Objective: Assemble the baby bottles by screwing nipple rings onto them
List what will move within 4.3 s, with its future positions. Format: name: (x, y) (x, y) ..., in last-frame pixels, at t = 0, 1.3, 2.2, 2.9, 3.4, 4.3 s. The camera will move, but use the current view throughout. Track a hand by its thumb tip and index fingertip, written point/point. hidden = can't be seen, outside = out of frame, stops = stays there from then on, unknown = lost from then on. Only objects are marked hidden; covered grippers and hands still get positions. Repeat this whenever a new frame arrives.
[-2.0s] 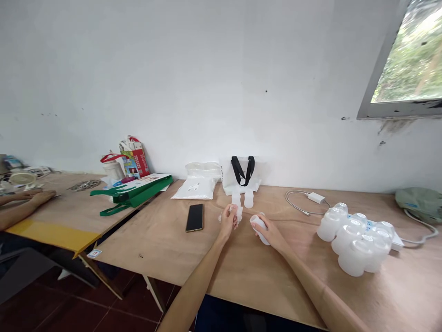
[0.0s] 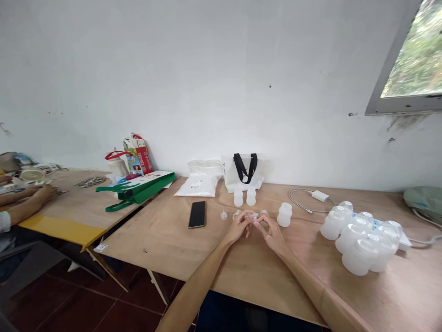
right hand: (255, 221)/(257, 228) (257, 217)/(254, 215) (252, 222)/(247, 224) (254, 224)/(250, 229) stops

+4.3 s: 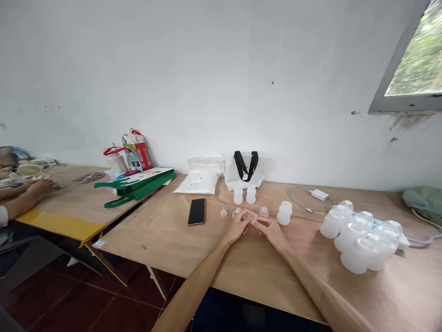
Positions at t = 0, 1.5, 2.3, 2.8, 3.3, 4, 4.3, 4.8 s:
white screw ring: (253, 218) (251, 220) (251, 217) (253, 217) (258, 213) (276, 206) (278, 204) (264, 212)
clear silicone nipple: hidden (247, 218) (246, 216) (248, 216) (252, 211) (269, 202) (272, 201) (258, 210)
clear dome bottle cap: (247, 217) (245, 217) (244, 216) (244, 215) (246, 211) (249, 207) (265, 212) (265, 211)
left hand: (255, 215)/(256, 219) (250, 212)/(243, 217) (253, 215)/(251, 214) (255, 217)/(250, 217) unknown
right hand: (252, 221)/(251, 226) (253, 220)/(255, 231) (253, 221)/(254, 227) (254, 220)/(254, 225) (260, 217)/(259, 221) (276, 214)/(274, 214) (278, 211)/(276, 212) (262, 214)/(262, 218)

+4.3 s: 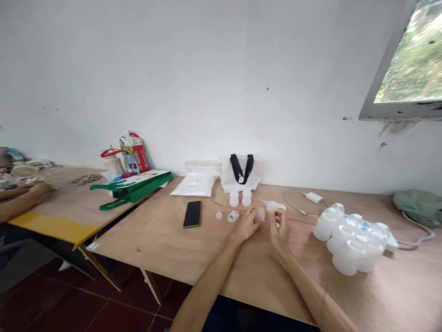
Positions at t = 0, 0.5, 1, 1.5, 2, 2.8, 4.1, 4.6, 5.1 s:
translucent baby bottle body: (324, 227) (324, 227) (324, 227) (324, 227) (324, 227) (324, 227) (324, 227) (322, 228) (298, 236)
white screw ring: (272, 207) (259, 214) (251, 219) (254, 216) (246, 220) (242, 217) stops
white screw ring: (329, 216) (329, 216) (329, 216) (329, 216) (329, 216) (329, 216) (329, 216) (316, 221) (304, 226)
clear silicone nipple: (266, 203) (253, 212) (245, 220) (231, 205) (218, 204) (219, 213) (220, 209) hidden hidden
clear dome bottle cap: (331, 211) (331, 211) (331, 211) (331, 211) (331, 211) (331, 211) (331, 211) (318, 217) (304, 223)
left hand: (264, 221)/(264, 206) (252, 211)/(254, 210) (249, 222)/(249, 222) (234, 205)/(231, 205) (219, 204)/(218, 202) (222, 213)/(220, 210) (221, 212)/(219, 204) (221, 207)/(223, 210) (229, 208)/(233, 209)
right hand: (272, 213)/(271, 215) (257, 216)/(257, 220) (252, 223)/(254, 227) (255, 217)/(257, 223) (248, 222)/(250, 228) (246, 223)/(241, 218) (252, 222)/(244, 218) (326, 219)/(315, 211) (305, 230)/(301, 227)

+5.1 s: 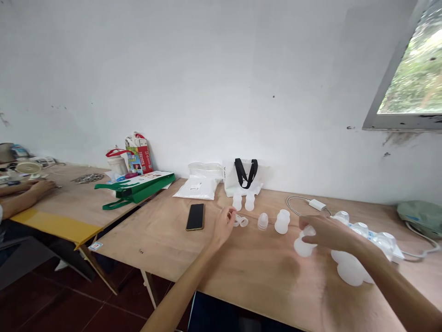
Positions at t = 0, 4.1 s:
translucent baby bottle body: (305, 243) (268, 272)
white screw ring: (309, 233) (258, 267)
clear dome bottle cap: (310, 230) (250, 265)
left hand: (234, 211)/(238, 213) (256, 273)/(255, 271)
right hand: (310, 237)/(306, 234) (265, 275)/(265, 276)

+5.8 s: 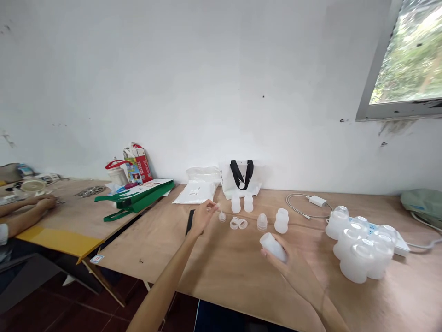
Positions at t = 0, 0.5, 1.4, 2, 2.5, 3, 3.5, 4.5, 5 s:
white screw ring: hidden (268, 240) (268, 242) (269, 241) (270, 240) (273, 238) (274, 237) (252, 254) (252, 253)
clear silicone nipple: (216, 206) (221, 209) (222, 214) stops
clear dome bottle cap: (209, 207) hidden hidden hidden hidden (256, 202) (262, 215) stops
left hand: (218, 206)/(216, 207) (220, 208)/(222, 209) (221, 210)/(223, 211) (222, 212)/(223, 211) (220, 201)/(219, 201) (262, 206)/(259, 199) (268, 210)/(265, 205) (254, 249)/(253, 261) (254, 252)/(248, 264)

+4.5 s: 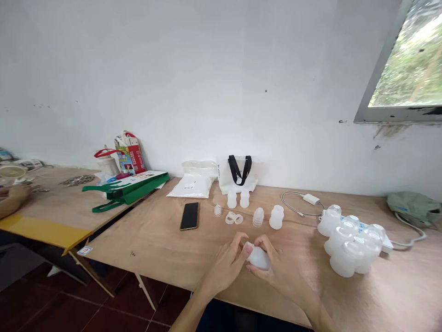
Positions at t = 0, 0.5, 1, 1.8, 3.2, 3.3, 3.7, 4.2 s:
translucent baby bottle body: (276, 218) (276, 218) (276, 218) (276, 218) (276, 218) (276, 218) (277, 217) (265, 199)
translucent baby bottle body: hidden hidden (255, 253) (269, 237) (254, 199) stops
white screw ring: (248, 249) (248, 248) (236, 238) (237, 224) hidden hidden hidden (238, 221)
left hand: (251, 245)/(248, 256) (250, 248)/(243, 259) (242, 237)/(240, 235) (260, 245)/(257, 234) (243, 226)/(250, 215) (245, 224)/(252, 213) (241, 226)/(249, 220) (244, 237)/(249, 236)

